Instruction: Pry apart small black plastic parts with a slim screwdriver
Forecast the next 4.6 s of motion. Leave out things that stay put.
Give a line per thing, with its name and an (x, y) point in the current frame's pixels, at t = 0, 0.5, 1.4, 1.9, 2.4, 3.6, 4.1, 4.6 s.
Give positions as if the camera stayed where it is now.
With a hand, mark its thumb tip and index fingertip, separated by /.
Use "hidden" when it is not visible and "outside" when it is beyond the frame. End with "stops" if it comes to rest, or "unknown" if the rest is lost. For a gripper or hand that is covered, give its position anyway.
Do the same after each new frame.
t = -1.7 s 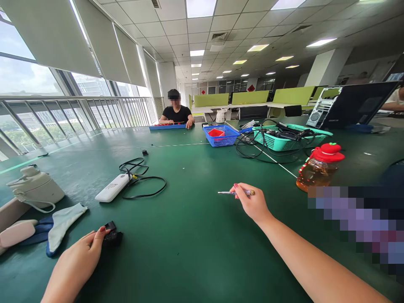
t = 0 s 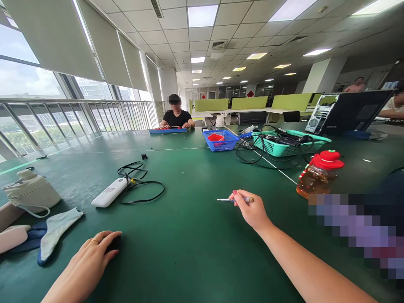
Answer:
small black plastic part: (114, 244) (123, 245) (209, 206) stops
slim screwdriver: (236, 199) (236, 201) (234, 213) (227, 220) (222, 224) stops
left hand: (117, 246)/(120, 233) (122, 250)/(131, 238) (211, 211)/(213, 204) (211, 210)/(213, 202) (210, 210)/(213, 203) (209, 210)/(212, 197) stops
right hand: (233, 190)/(230, 202) (233, 191)/(230, 204) (226, 205)/(231, 219) (222, 215)/(222, 222) (217, 220)/(215, 224) (216, 223)/(215, 228) (216, 221)/(218, 228) (216, 222)/(219, 230)

